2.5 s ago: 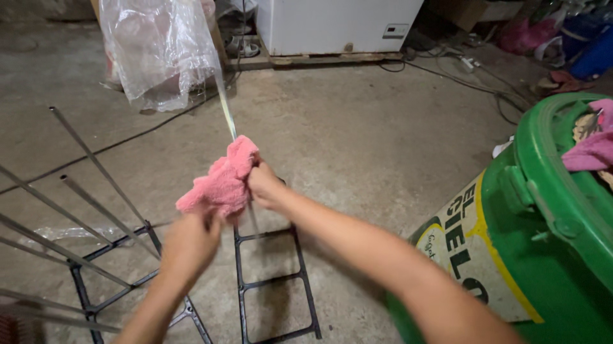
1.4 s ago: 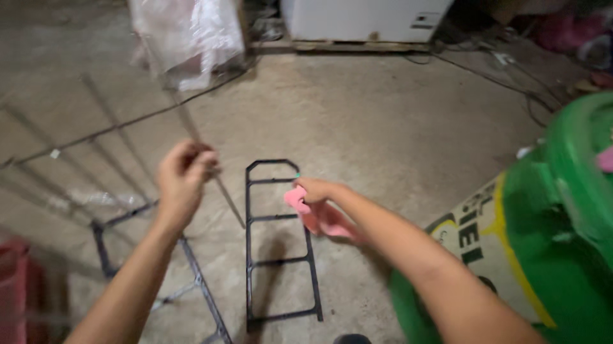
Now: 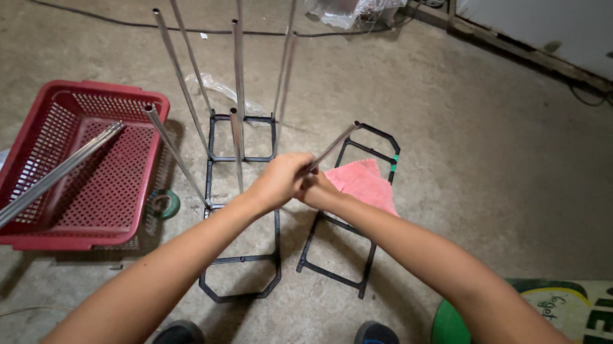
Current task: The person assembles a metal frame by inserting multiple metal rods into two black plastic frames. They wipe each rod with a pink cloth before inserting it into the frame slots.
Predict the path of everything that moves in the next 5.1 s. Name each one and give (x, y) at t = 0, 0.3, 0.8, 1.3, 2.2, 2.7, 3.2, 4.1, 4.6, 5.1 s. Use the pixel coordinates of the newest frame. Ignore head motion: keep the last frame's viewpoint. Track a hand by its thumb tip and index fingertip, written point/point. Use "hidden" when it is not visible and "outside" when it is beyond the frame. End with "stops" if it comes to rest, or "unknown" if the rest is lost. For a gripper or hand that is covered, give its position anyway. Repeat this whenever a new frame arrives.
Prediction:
metal rod: (321, 160) (327, 165) (293, 159) (294, 162) (295, 159) (300, 165) stops
metal rod: hidden hidden hidden hidden hidden hidden (39, 188) (235, 26) (392, 123) (343, 167)
left hand: (307, 173)/(312, 169) (313, 176)/(315, 173) (282, 184)/(288, 180) (283, 183)/(290, 175) (283, 182)/(291, 169) (208, 256)/(207, 247) (49, 190)/(38, 188) (237, 75)/(244, 63) (390, 146)/(383, 147) (344, 184)/(342, 180)
right hand: (288, 193)/(285, 183) (292, 191)/(291, 186) (284, 199)/(279, 193) (276, 200)/(277, 189) (277, 197)/(274, 194) (279, 240)/(288, 228) (173, 250)/(179, 246) (288, 145)/(275, 153) (387, 160)/(381, 164) (363, 199)/(363, 198)

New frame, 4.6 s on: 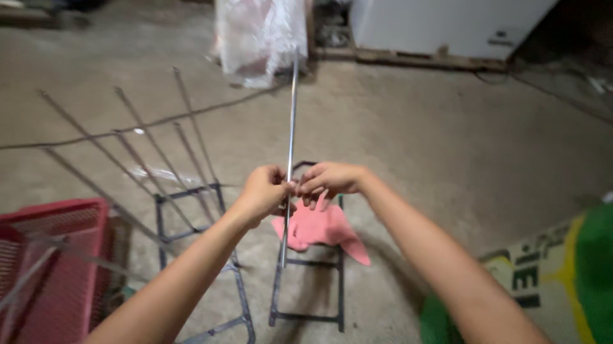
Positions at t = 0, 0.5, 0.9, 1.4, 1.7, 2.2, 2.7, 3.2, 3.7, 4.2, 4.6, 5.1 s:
pink cloth: (319, 229) (309, 227) (273, 207) (307, 140) (322, 130) (337, 142) (257, 202) (274, 178) (288, 187) (294, 238) (292, 155) (336, 172)
metal rod: (290, 162) (279, 211) (298, 177) (299, 202) (296, 206) (282, 201) (283, 178) (304, 138) (275, 78) (249, 75) (332, 139) (273, 191)
left hand: (294, 183)/(291, 185) (284, 226)/(282, 223) (287, 215)/(284, 205) (286, 225)/(294, 226) (282, 227)/(290, 229) (268, 242)/(269, 241) (264, 224)/(264, 220) (285, 210)/(282, 217) (286, 100)/(290, 109) (259, 92)/(256, 91) (311, 183)/(311, 178) (262, 236)/(267, 237)
right hand: (305, 194)/(305, 198) (318, 232)/(319, 230) (286, 195)/(289, 184) (333, 114)/(326, 120) (349, 109)/(345, 108) (354, 127)/(348, 132) (277, 180)/(271, 181) (298, 154)/(285, 161) (307, 135)/(288, 143) (300, 214)/(296, 213) (309, 141)/(303, 140) (336, 143)/(337, 146)

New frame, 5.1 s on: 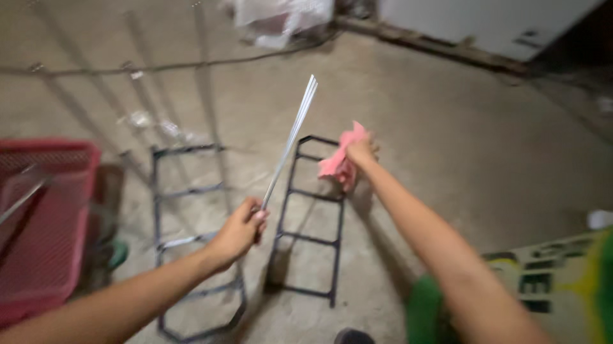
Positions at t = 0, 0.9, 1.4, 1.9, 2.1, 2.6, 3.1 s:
pink cloth: (343, 160) (317, 187) stops
metal rod: (279, 172) (195, 241) (194, 251) (139, 285) (153, 284) (165, 275) (152, 236)
left hand: (262, 216)/(267, 217) (160, 303)/(174, 284) (162, 298)/(177, 292) (152, 321)/(155, 315) (154, 318)/(156, 313) (163, 314)/(165, 305) (154, 286)/(165, 273)
right hand: (345, 130)/(345, 133) (157, 275)/(160, 279) (154, 280)/(155, 284) (120, 315)/(125, 315) (122, 318)/(131, 319) (138, 303)/(144, 305) (136, 268)/(135, 277)

